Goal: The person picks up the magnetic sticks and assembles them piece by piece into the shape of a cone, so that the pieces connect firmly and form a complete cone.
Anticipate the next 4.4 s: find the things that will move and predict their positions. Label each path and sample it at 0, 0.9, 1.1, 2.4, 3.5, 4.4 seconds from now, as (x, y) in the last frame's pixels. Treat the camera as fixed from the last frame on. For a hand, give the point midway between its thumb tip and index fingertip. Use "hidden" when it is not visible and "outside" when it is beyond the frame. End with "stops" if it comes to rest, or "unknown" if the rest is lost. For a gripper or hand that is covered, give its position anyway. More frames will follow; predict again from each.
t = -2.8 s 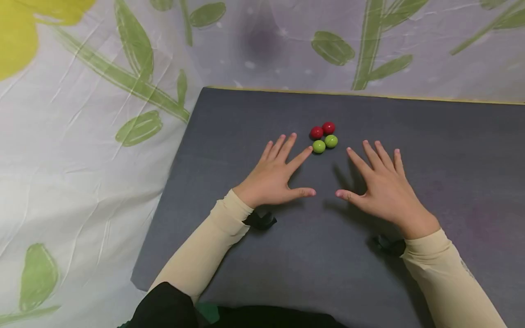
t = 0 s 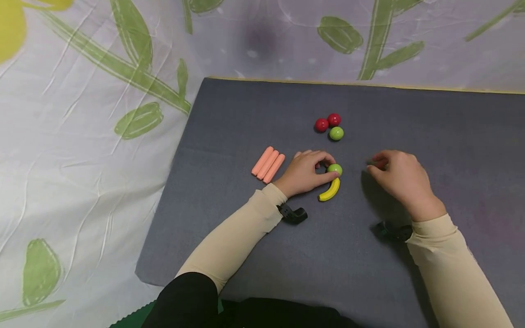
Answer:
green magnetic ball: (335, 170) (337, 176) (338, 177) (329, 184) hidden hidden
green magnetic ball: (336, 133) (336, 133) (336, 133) (336, 133) (341, 151) (351, 189)
yellow curved magnetic stick: (331, 191) hidden hidden hidden hidden (303, 164)
yellow curved magnetic stick: hidden (383, 168) (379, 179) (344, 182) (340, 179) (344, 187)
left hand: (329, 170) (333, 177) (333, 178) (332, 186) (326, 186) (334, 190)
right hand: (360, 164) (371, 166) (366, 167) (340, 170) (332, 148) (369, 159)

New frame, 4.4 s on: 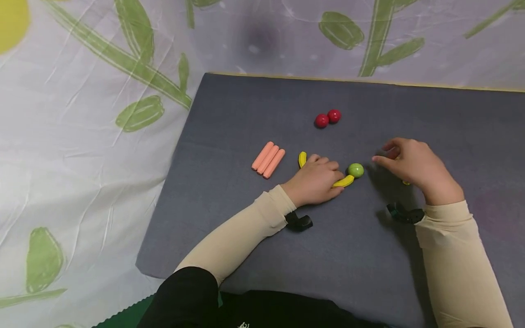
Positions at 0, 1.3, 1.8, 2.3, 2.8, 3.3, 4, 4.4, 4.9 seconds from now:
red magnetic ball: (334, 116) (334, 116) (334, 116) (334, 116) (338, 130) (329, 151) stops
yellow curved magnetic stick: (303, 159) (315, 151) (315, 157) (314, 156) (314, 156) (315, 156) (316, 158) stops
yellow curved magnetic stick: (344, 182) (331, 190) stops
yellow curved magnetic stick: (406, 182) (363, 161) (349, 162) (351, 167) (351, 167) (351, 167) (348, 163) stops
pink straight magnetic stick: (274, 163) (274, 163) (274, 163) (274, 163) (274, 163) (274, 163) (274, 163) (274, 163) (292, 160)
left hand: (333, 186) (317, 152) (311, 157) (310, 158) (310, 158) (311, 158) (314, 159) (294, 148) (283, 160)
right hand: (368, 155) (349, 156) (333, 158) (331, 124) (327, 131) (319, 153) (336, 160) stops

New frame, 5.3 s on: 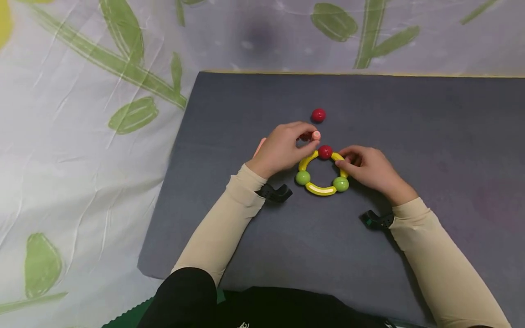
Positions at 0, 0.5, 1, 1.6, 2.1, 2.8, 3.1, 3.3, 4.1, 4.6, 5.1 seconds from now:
green magnetic ball: (303, 178) (298, 181) (297, 178) (302, 166) (304, 157) (304, 157) (304, 157) (303, 157) (319, 158) (329, 163) (334, 156)
green magnetic ball: (340, 184) (337, 186) (333, 192) (322, 197) (318, 189) (316, 189) (316, 189) (314, 190) (294, 182) (297, 180) (300, 164)
red magnetic ball: (325, 152) (321, 155) (326, 159) (340, 167) (342, 162) (340, 161) (339, 162) (338, 164) (330, 192) (330, 199) (327, 190)
yellow curved magnetic stick: (307, 160) (300, 168) (308, 158) (320, 159) (324, 153) (323, 152) (323, 152) (323, 153) (333, 171) (339, 182) (341, 175)
yellow curved magnetic stick: (321, 190) (316, 193) (311, 194) (303, 186) (302, 176) (300, 176) (300, 176) (299, 177) (306, 160) (308, 163) (314, 153)
yellow curved magnetic stick: (340, 162) (336, 164) (339, 174) (338, 188) (336, 184) (334, 184) (334, 184) (333, 186) (310, 196) (310, 198) (307, 183)
pink straight magnetic stick: (314, 137) (322, 143) (327, 150) (338, 157) (347, 149) (352, 155) (352, 155) (350, 157) (339, 188) (338, 195) (333, 185)
pink straight magnetic stick: hidden hidden (270, 145) hidden hidden (305, 140) (305, 144) (304, 144) (323, 148) (333, 152) (340, 145)
left hand: (311, 142) (316, 146) (302, 164) (293, 149) (266, 156) (300, 146) (295, 157) (297, 161) (308, 154) (270, 141) (264, 153)

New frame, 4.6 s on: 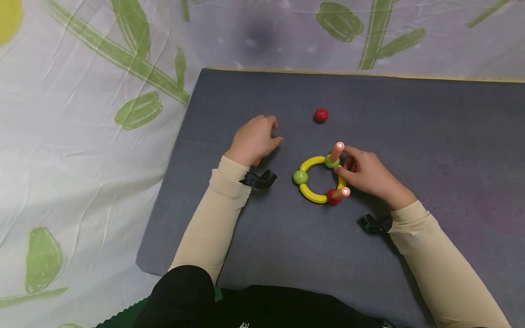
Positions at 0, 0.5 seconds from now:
green magnetic ball: (300, 178) (304, 162)
yellow curved magnetic stick: (313, 161) (319, 151)
yellow curved magnetic stick: (313, 196) (310, 181)
pink straight magnetic stick: (341, 193) (336, 184)
left hand: (275, 139) (268, 151)

